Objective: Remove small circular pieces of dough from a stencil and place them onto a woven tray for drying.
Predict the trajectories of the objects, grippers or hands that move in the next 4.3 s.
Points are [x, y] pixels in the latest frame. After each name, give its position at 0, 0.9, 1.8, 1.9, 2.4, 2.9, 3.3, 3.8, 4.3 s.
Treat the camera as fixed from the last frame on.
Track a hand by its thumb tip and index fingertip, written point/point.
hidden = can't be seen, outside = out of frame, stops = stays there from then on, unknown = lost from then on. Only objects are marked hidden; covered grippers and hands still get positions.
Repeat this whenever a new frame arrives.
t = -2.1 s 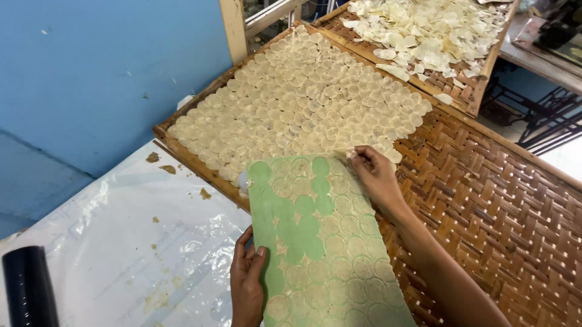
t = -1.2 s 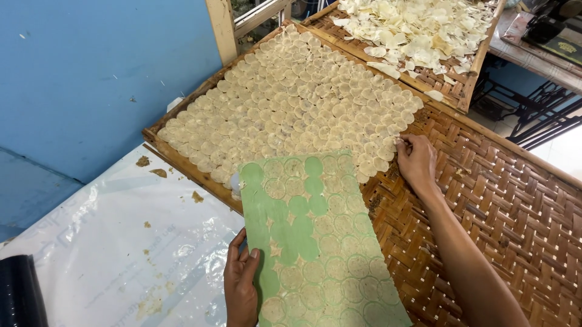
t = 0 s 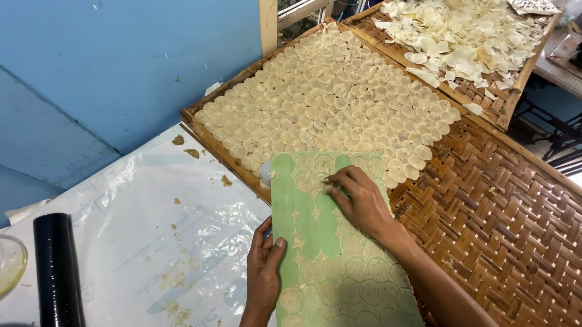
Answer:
green stencil sheet: [338, 242] [338, 241] [333, 240] [333, 239] [335, 239] [335, 237] [344, 226] [349, 231] [347, 231]
small picking knife: [326, 183] [330, 177] [435, 149] [434, 147] [436, 146] [414, 166] [324, 181] [322, 183] [318, 179]
round dough piece: [321, 183] [322, 183] [425, 153] [424, 152] [425, 149] hidden hidden hidden hidden
round dough piece: [304, 183] [303, 181] [302, 182] [301, 181] [302, 182] [302, 184] [317, 165] [320, 174] [317, 174]
round dough piece: [324, 164] [323, 164] [323, 164] [323, 164] [323, 164] [323, 166] [343, 151] [345, 158] [342, 158]
round dough piece: [304, 163] [303, 163] [302, 163] [302, 163] [303, 163] [303, 166] [322, 147] [325, 156] [322, 156]
left hand: [282, 243]/[275, 218] [280, 242]/[274, 218] [278, 245]/[272, 220] [278, 245]/[272, 220] [278, 244]/[271, 221] [272, 240]/[278, 224] [281, 213]/[291, 202] [286, 220]/[298, 209] [290, 223]/[298, 207]
right hand: [327, 190]/[327, 182] [333, 179]/[331, 174] [434, 154]/[436, 149] [432, 151]/[436, 146] [433, 147]/[436, 146] [408, 165]/[411, 155] [327, 182]/[324, 167] [323, 186]/[325, 176] [321, 183]/[320, 175]

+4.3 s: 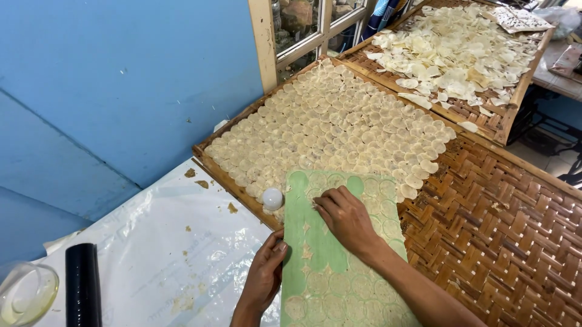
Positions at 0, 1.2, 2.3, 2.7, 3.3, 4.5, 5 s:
small picking knife: [315, 203] [431, 169] [375, 180] [341, 184] [343, 182] [454, 151] [452, 153]
round dough piece: [313, 198] [424, 174] hidden hidden hidden hidden hidden
round dough piece: [335, 182] [334, 184] [336, 183] [337, 183] [338, 182] [444, 155] [443, 155]
right hand: [317, 207]/[316, 199] [428, 173]/[431, 167] [369, 182]/[372, 176] [344, 189]/[345, 179] [347, 186]/[346, 178] [452, 156]/[455, 152] [453, 155]/[455, 153]

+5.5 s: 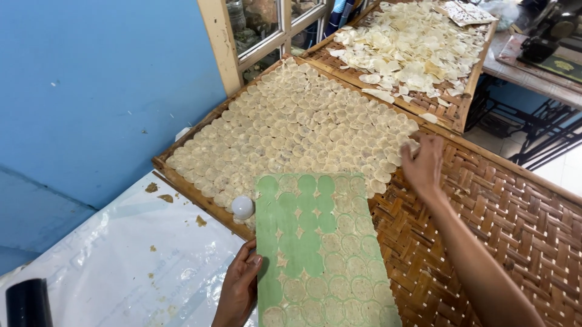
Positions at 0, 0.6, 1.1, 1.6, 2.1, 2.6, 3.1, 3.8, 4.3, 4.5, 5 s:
small picking knife: [411, 147] [289, 182] [289, 187] [304, 164] [341, 158] [416, 135] [423, 130] [418, 135] [388, 159] [349, 185] [348, 180]
round dough piece: [287, 183] [287, 183] [287, 183] [295, 169] [333, 162] [407, 139] [415, 138] [411, 140] hidden hidden hidden
right hand: [405, 144]/[412, 135] [291, 185]/[292, 177] [292, 188]/[291, 182] [306, 170]/[302, 165] [344, 165]/[343, 156] [411, 140]/[411, 137] [419, 137]/[423, 133] [413, 137]/[434, 123] [382, 161]/[385, 150] [354, 192]/[351, 181] [353, 192]/[348, 178]

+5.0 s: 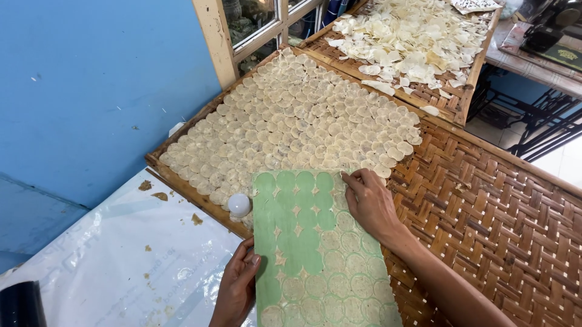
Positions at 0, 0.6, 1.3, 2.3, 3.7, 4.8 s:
small picking knife: [345, 177] [351, 178] [354, 184] [425, 121] [343, 201] [348, 201]
round dough piece: [341, 181] [344, 182] [346, 188] [417, 125] hidden hidden
right hand: [350, 189]/[344, 175] [353, 187]/[351, 177] [356, 191]/[353, 181] [428, 125]/[428, 122] [348, 207]/[348, 197] [350, 205]/[340, 186]

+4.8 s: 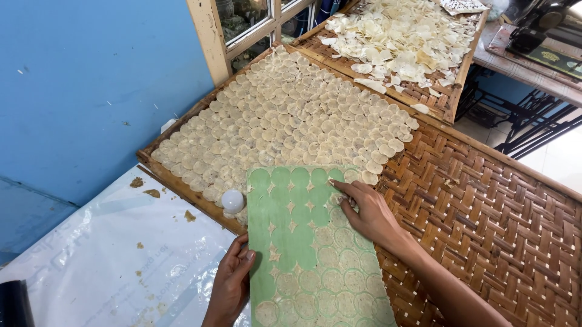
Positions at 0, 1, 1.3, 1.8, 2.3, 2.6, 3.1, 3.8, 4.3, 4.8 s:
small picking knife: [342, 197] [353, 195] [362, 192] [412, 158] [432, 122] [430, 122] [410, 158] [341, 219] [388, 180] [373, 187]
round dough piece: [338, 197] [349, 198] [354, 197] [405, 165] [426, 127] stops
round dough piece: [340, 216] [340, 217] [339, 217] [339, 218] [340, 219] [339, 218] [342, 218] [341, 221] [378, 188] [359, 193]
right hand: [344, 201]/[335, 183] [358, 204]/[356, 191] [362, 196]/[361, 188] [412, 166]/[413, 157] [434, 127]/[438, 121] [432, 125]/[434, 121] [406, 149]/[408, 149] [345, 224]/[346, 214] [386, 189]/[385, 182] [374, 196]/[370, 189]

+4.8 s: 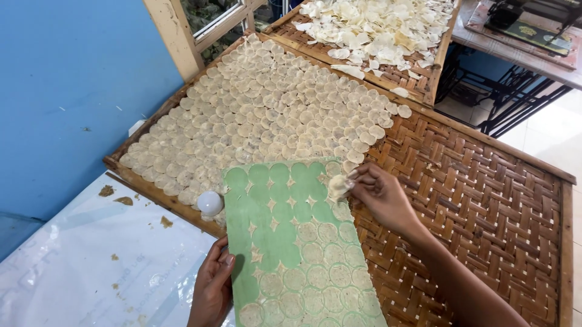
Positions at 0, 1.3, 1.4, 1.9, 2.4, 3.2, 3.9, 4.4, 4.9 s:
small picking knife: [351, 179] [352, 198] [353, 198] [360, 203] [381, 162] [403, 112] [404, 111] [401, 119] [314, 232]
round dough piece: [338, 186] [339, 207] [340, 208] [347, 210] [373, 167] [396, 118] stops
right hand: [353, 188]/[349, 181] [352, 208]/[351, 202] [354, 206]/[351, 202] [361, 212]/[361, 206] [383, 169]/[378, 168] [400, 116]/[405, 112] [406, 115]/[406, 111] [397, 121]/[402, 115] [319, 234]/[307, 219]

